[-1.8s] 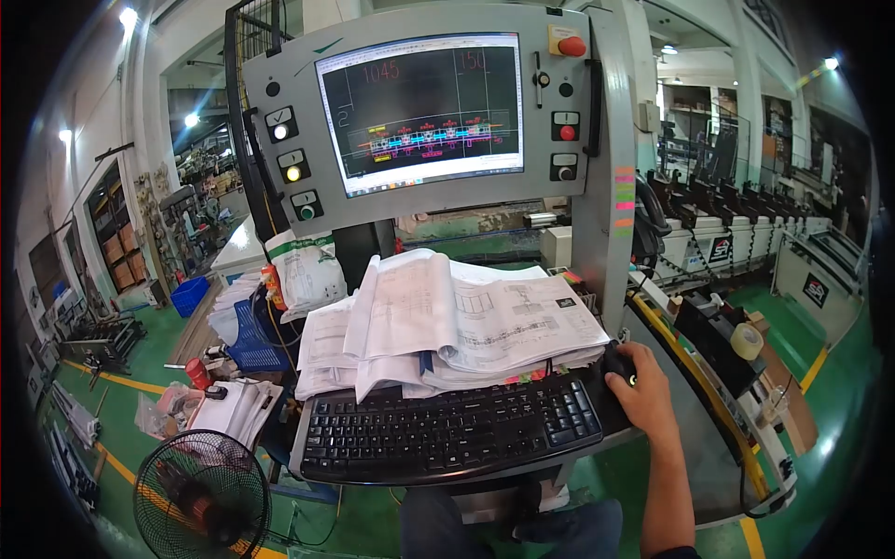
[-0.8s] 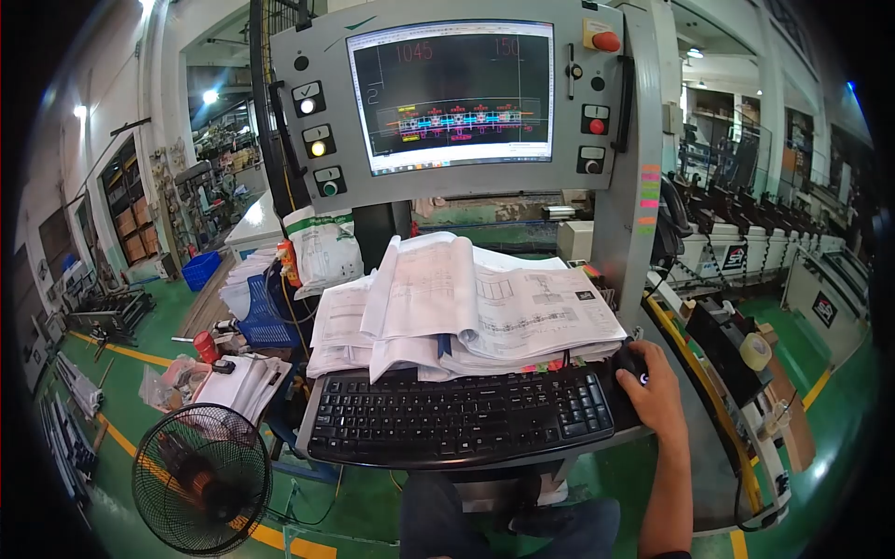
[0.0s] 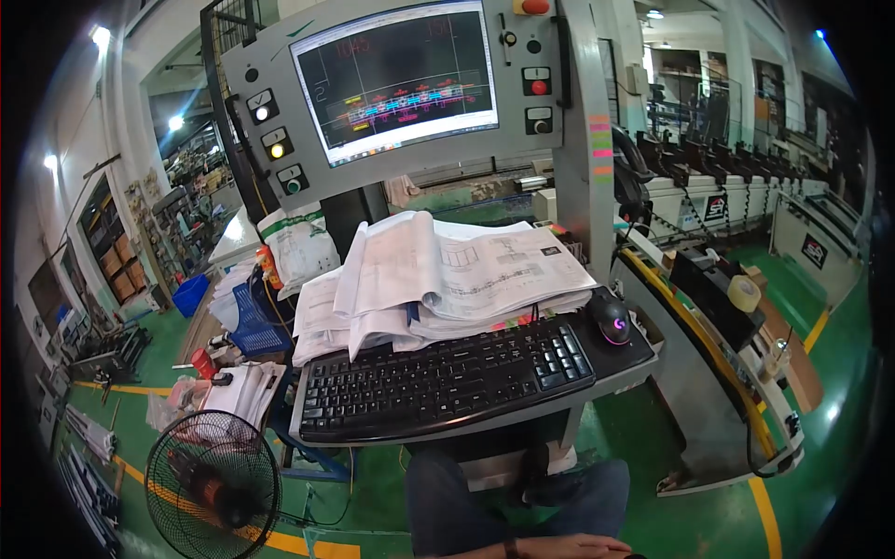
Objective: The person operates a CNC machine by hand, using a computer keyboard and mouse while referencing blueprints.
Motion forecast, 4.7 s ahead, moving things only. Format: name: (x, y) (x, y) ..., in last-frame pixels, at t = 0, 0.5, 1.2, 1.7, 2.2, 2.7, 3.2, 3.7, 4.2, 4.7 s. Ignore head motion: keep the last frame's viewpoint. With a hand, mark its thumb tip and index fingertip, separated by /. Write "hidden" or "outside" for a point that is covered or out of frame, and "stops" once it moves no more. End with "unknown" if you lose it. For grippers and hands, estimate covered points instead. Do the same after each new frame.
left hand: (599, 557)/(612, 557) (532, 543)/(555, 552) (346, 426)/(327, 402) (355, 429)/(338, 400) stops
right hand: outside outside (586, 314)/(591, 286) (595, 318)/(603, 283) (597, 324)/(604, 292) (596, 325)/(604, 294) (597, 326)/(605, 295) (603, 324)/(610, 294) stops

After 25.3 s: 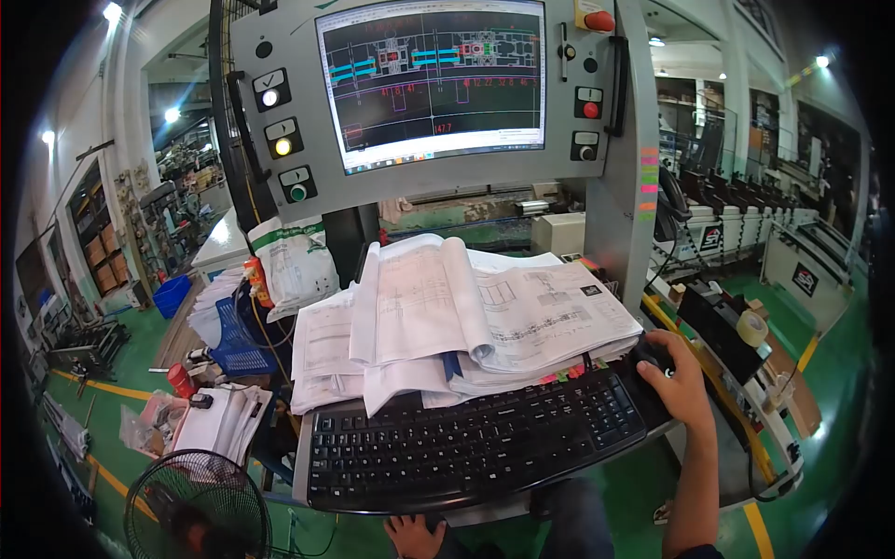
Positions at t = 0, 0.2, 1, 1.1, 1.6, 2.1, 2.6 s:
left hand: (445, 524)/(419, 506) (420, 522)/(417, 519) (540, 550)/(542, 538) outside/(610, 545) unknown

